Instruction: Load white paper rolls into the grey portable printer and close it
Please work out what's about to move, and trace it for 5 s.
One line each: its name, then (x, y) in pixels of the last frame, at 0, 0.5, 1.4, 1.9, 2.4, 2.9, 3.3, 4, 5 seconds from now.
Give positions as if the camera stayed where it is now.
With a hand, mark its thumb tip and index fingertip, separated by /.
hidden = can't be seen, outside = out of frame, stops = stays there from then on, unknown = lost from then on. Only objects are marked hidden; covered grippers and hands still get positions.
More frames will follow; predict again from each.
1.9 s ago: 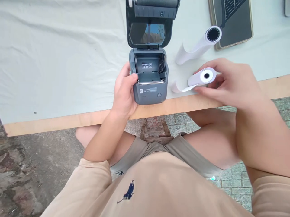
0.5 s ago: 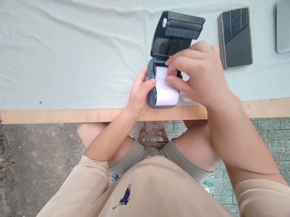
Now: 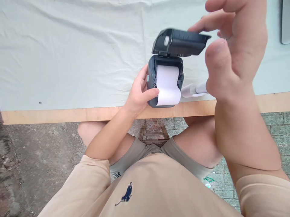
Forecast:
grey portable printer: (165, 80) (166, 82) (164, 80) (166, 84) (158, 76) (160, 77) (162, 78) (159, 80) (159, 77)
white paper roll with wide black core: (168, 80) (167, 100) (164, 97) (171, 85) (238, 28) (210, 61) stops
white paper roll with narrow core: (196, 90) (196, 90) (196, 90) (196, 90) (196, 90) (212, 89) (183, 97) (163, 73) (148, 65)
left hand: (163, 91)/(160, 67) (162, 90)/(159, 68) (142, 61)/(156, 66) (158, 80)/(163, 65) (140, 63)/(154, 67) (147, 66)/(154, 66) (152, 68)/(158, 70) (149, 71)/(153, 66) (149, 77)/(153, 61)
right hand: (204, 45)/(192, 4) (166, 83)/(167, 62) (170, 83)/(174, 71) (174, 83)/(172, 76) (219, 56)/(228, 34) (209, 97)/(208, 83) (177, 107)/(172, 101) (167, 78)/(176, 70) (169, 75)/(170, 66)

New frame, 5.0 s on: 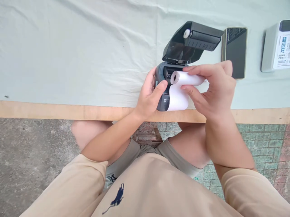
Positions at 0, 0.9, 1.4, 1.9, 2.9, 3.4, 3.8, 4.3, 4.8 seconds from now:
grey portable printer: (171, 84) (172, 85) (178, 85) (173, 91) (180, 82) (177, 92) (172, 85) (173, 85) (174, 86)
white paper roll with wide black core: (215, 76) (215, 76) (215, 76) (215, 76) (215, 76) (215, 76) (215, 76) (215, 76) (233, 98)
white paper roll with narrow core: (187, 78) (176, 84) (178, 86) (175, 109) (182, 92) (182, 95) (203, 96) (232, 97) (232, 97)
left hand: (163, 82)/(165, 68) (169, 100)/(163, 68) (164, 108)/(164, 71) (167, 92)/(170, 75) (163, 81)/(169, 72) (167, 94)/(175, 74) (165, 84)/(165, 71) (167, 82)/(167, 72) (167, 85)/(167, 71)
right hand: (181, 84)/(185, 76) (201, 71)/(197, 70) (230, 66)/(204, 50) (166, 96)/(173, 67) (194, 81)/(192, 87) (181, 92)/(179, 91) unknown

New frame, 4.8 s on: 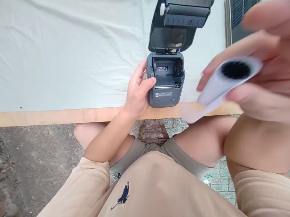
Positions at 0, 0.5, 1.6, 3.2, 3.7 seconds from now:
grey portable printer: (165, 78) (163, 80) (167, 82) (168, 85) (166, 79)
white paper roll with wide black core: (224, 81) (166, 80) (168, 101) (175, 87) (239, 42)
left hand: (154, 78)/(155, 62) (156, 79)/(156, 64) (159, 84)/(158, 64) (157, 89)/(162, 64) (154, 75)/(156, 62)
right hand: (247, 54)/outside (157, 77)/(165, 75) (160, 87)/(164, 51) (175, 84)/(177, 84) (226, 62)/(234, 41)

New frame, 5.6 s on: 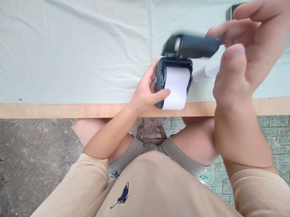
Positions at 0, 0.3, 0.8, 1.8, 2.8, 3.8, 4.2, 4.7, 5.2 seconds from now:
white paper roll with wide black core: (205, 73) (205, 73) (205, 73) (205, 73) (205, 73) (188, 91) (185, 71) (182, 80) (181, 73)
white paper roll with narrow core: (177, 82) (173, 101) (171, 99) (180, 82) (273, 72) (260, 78) (253, 81) stops
left hand: (170, 93)/(166, 62) (169, 89)/(167, 65) (171, 83)/(167, 64) (161, 93)/(165, 58) (163, 79)/(167, 58) (162, 80)/(164, 54) (160, 85)/(160, 56) (163, 85)/(163, 58) (161, 84)/(160, 58)
right hand: (186, 77)/(184, 57) (175, 82)/(173, 57) (168, 85)/(172, 63) (180, 75)/(177, 67) (251, 81)/(259, 68) (192, 88)/(181, 77) (179, 71)/(170, 55) (183, 80)/(177, 77) (180, 75)/(189, 76)

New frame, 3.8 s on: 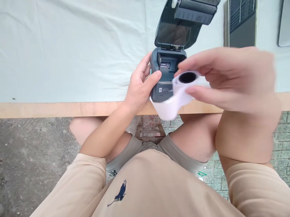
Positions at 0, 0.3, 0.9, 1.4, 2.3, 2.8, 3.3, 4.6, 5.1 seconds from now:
grey portable printer: (167, 74) (168, 75) (170, 77) (168, 76) (170, 74) (172, 77) (171, 76) stops
white paper roll with wide black core: (185, 87) (182, 67) (179, 76) (177, 68) (172, 75) (169, 97) (169, 93) (175, 77) (197, 71)
white paper roll with narrow core: (258, 72) (250, 75) stops
left hand: (158, 76)/(160, 49) (156, 81)/(157, 52) (159, 82)/(159, 54) (157, 81)/(156, 53) (165, 91)/(158, 53) (161, 88)/(162, 57) (162, 77)/(163, 57) (164, 77)/(166, 54) (162, 75)/(160, 55)
right hand: (188, 83)/(176, 72) (175, 66)/(165, 49) (180, 76)/(173, 73) (176, 70)/(185, 71) (193, 69)/(194, 63) (172, 77)/(175, 46) (168, 77)/(176, 46) (177, 76)/(175, 70) unknown

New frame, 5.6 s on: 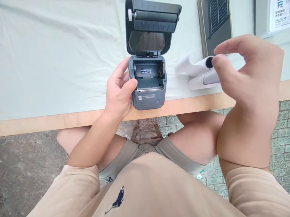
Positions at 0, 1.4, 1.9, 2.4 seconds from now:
white paper roll with narrow core: (208, 80) (148, 75) (147, 76) (151, 82)
left hand: (134, 82)/(133, 57) (134, 84)/(137, 60) (135, 81)/(138, 60) (146, 100)/(137, 59)
right hand: (210, 62)/(209, 55) (153, 80)/(153, 73) (150, 81)/(153, 71) (167, 62)/(170, 31)

